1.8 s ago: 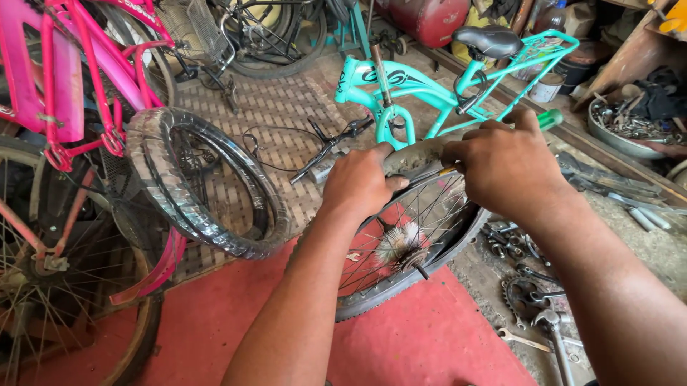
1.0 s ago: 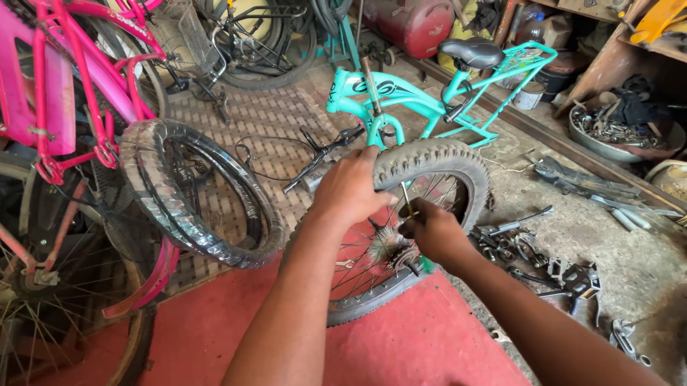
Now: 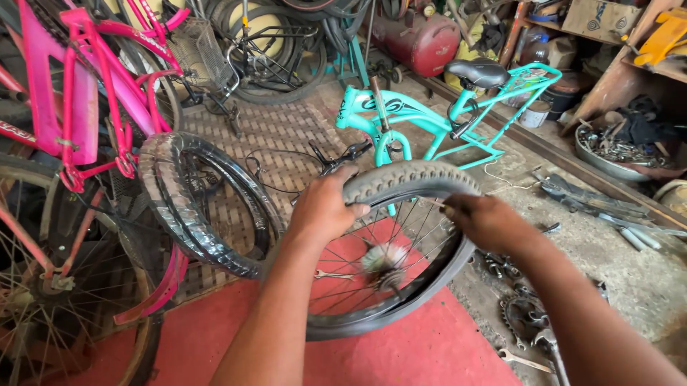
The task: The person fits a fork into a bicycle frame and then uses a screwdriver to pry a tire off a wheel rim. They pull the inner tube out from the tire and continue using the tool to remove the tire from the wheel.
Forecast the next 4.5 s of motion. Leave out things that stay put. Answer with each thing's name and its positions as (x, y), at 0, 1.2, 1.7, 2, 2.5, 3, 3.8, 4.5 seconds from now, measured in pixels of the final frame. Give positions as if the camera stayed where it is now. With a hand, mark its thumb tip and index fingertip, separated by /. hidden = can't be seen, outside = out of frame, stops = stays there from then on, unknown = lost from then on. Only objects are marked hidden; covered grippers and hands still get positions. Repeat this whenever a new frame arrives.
bicycle wheel with knobby tire: (381, 252) (384, 254) (392, 251) (384, 253) (405, 246) (402, 248) (399, 253) (397, 252)
green-handled screwdriver: hidden (485, 226) (488, 233) (404, 249) (398, 241) (427, 219) (488, 172) (410, 250)
left hand: (368, 210)/(355, 168) (396, 203)/(383, 185) (394, 211)/(385, 180) (401, 217)/(391, 172) (373, 235)/(349, 194) (369, 225)/(350, 187) (402, 216)/(390, 186) (405, 227)/(389, 168)
right hand: (447, 212)/(449, 205) (434, 216)/(438, 218) (442, 218)/(439, 215) (398, 230)/(394, 231) (410, 217)/(403, 220) (445, 241)/(444, 233) (451, 199)/(458, 194) (411, 226)/(409, 226)

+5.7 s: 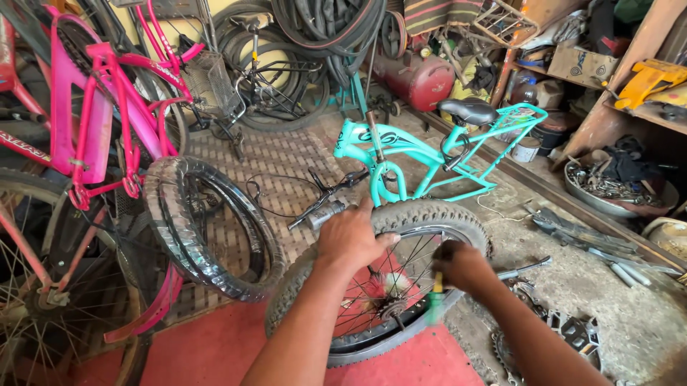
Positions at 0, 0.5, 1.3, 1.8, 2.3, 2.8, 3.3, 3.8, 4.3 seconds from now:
bicycle wheel with knobby tire: (384, 284) (383, 285) (380, 282) (381, 285) (374, 283) (393, 270) (403, 272) (411, 275) (416, 273)
green-handled screwdriver: (438, 284) (452, 274) (477, 205) (486, 250) (397, 283) (388, 289) (488, 215) (495, 203) (500, 255)
left hand: (397, 239)/(366, 206) (386, 247)/(364, 204) (387, 246)/(370, 218) (390, 251)/(369, 220) (373, 259)/(361, 208) (356, 256)/(342, 214) (391, 251)/(378, 216) (410, 249)/(398, 217) (407, 256)/(393, 210)
right hand: (437, 263)/(437, 258) (430, 253)/(422, 242) (442, 226)/(425, 223) (435, 242)/(430, 238) (393, 261)/(390, 262) (393, 259)/(387, 262) (441, 232)/(436, 226) (468, 226)/(453, 228) (451, 245)/(451, 245)

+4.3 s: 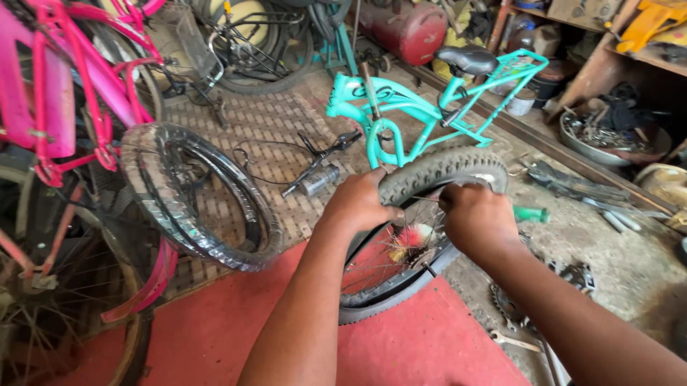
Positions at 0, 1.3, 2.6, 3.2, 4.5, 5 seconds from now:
bicycle wheel with knobby tire: (410, 236) (395, 228) (400, 230) (400, 231) (397, 221) (397, 219)
green-handled screwdriver: (499, 210) hidden (495, 141) (489, 222) hidden (434, 307)
left hand: (400, 219)/(382, 170) (369, 192)/(358, 150) (391, 204)/(370, 182) (384, 210)/(365, 176) (352, 209)/(337, 170) (377, 177)/(354, 170)
right hand: (446, 203)/(446, 203) (496, 204)/(480, 197) (461, 174)/(445, 177) (427, 204)/(428, 203) (454, 289)/(440, 288) (405, 186)/(392, 198)

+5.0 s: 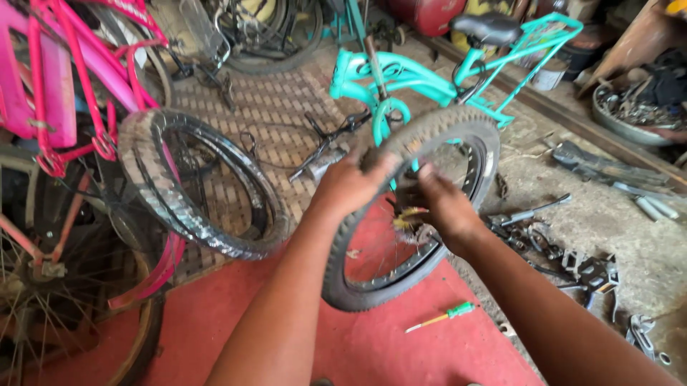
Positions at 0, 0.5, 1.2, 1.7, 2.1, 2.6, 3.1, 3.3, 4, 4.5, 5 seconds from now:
bicycle wheel with knobby tire: (410, 209) (420, 221) (430, 222) (420, 217) (418, 218) (421, 219) (424, 224) (420, 219) (408, 218) (396, 222) (392, 226)
black rubber inner tube: hidden hidden hidden hidden hidden hidden hidden (433, 234) (411, 236) (416, 242) (423, 268)
left hand: (389, 163)/(365, 155) (387, 178)/(398, 202) (394, 179)/(393, 209) (378, 176)/(377, 205) (379, 176)/(379, 204) (380, 183)/(383, 208) (377, 182)/(378, 211) (366, 177)/(371, 200) (403, 170)/(382, 122) (352, 162)/(331, 145) (353, 187)/(335, 155)
right hand: (420, 173)/(406, 185) (450, 166)/(437, 173) (462, 186)/(443, 179) (442, 182)/(431, 173) (446, 185)/(427, 172) (445, 189)/(423, 179) (482, 194)/(415, 184) (467, 220)/(433, 219) (444, 158)/(429, 162) (423, 242)/(428, 243) (434, 230)/(434, 222)

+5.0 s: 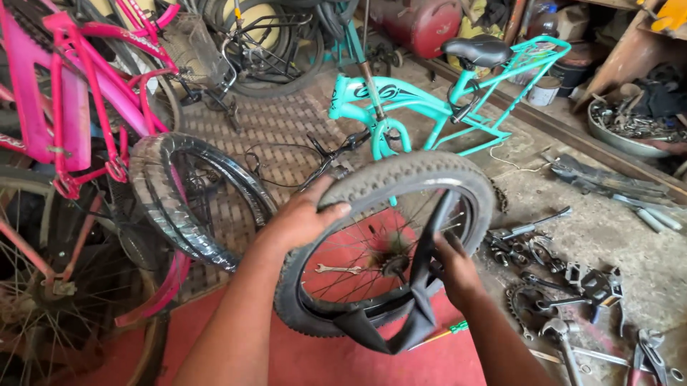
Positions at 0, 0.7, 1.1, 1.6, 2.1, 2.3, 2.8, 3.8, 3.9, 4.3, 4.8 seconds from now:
bicycle wheel with knobby tire: (386, 244) (377, 248) (356, 253) (366, 256) (365, 248) (355, 254) (378, 266) (363, 258) (357, 258) (362, 251) (377, 254)
black rubber inner tube: (422, 284) (430, 269) (399, 269) (392, 268) (426, 286) (418, 289) (417, 290) (476, 209) (456, 222) (402, 260) (425, 267)
left hand: (347, 209)/(331, 179) (365, 200)/(337, 160) (347, 190)/(312, 166) (345, 222)/(336, 183) (335, 192)/(317, 160) (327, 201)/(304, 167) (365, 243)/(342, 201) (346, 218)/(313, 180) (339, 216)/(307, 182) (343, 204)/(312, 177) (355, 220)/(320, 176)
right hand: (431, 246)/(432, 238) (389, 226)/(392, 219) (396, 275)/(403, 278) (373, 231)/(388, 235) (433, 293)/(441, 286) (435, 351)/(436, 345) (445, 214)/(451, 225) (356, 246)/(360, 218) (360, 243)/(365, 213) (367, 240)/(369, 233) (425, 205)/(456, 190)

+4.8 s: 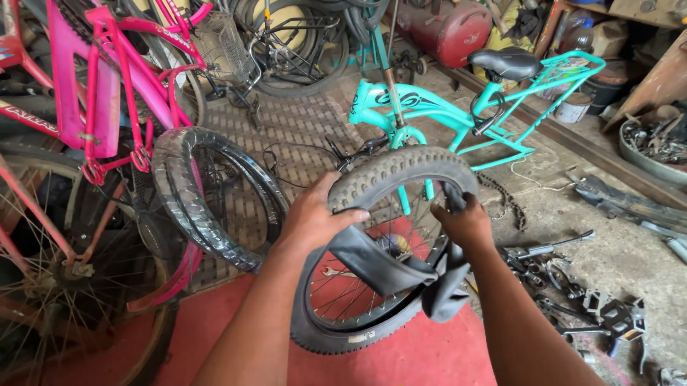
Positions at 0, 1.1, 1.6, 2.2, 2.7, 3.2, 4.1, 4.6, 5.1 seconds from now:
bicycle wheel with knobby tire: (384, 251) (387, 244) (384, 244) (404, 256) (409, 261) (409, 266) (398, 258) (435, 257) (478, 264)
black rubber inner tube: (429, 270) (429, 279) (409, 289) (398, 309) (414, 304) (423, 312) (442, 293) (506, 276) hidden
left hand: (366, 217)/(335, 171) (358, 192)/(324, 177) (357, 193)/(326, 175) (383, 205)/(378, 199) (394, 198)/(410, 224) (400, 207)/(402, 221) (380, 198)/(383, 210) (416, 204)/(414, 214) (480, 217)/(470, 205)
right hand: (435, 209)/(467, 197) (452, 263)/(467, 247) (408, 257)/(406, 260) (419, 197)/(400, 209) (442, 200)/(422, 199) (451, 198)/(427, 200) (446, 251)/(452, 232) (523, 189)/(547, 181) (495, 201)/(509, 186)

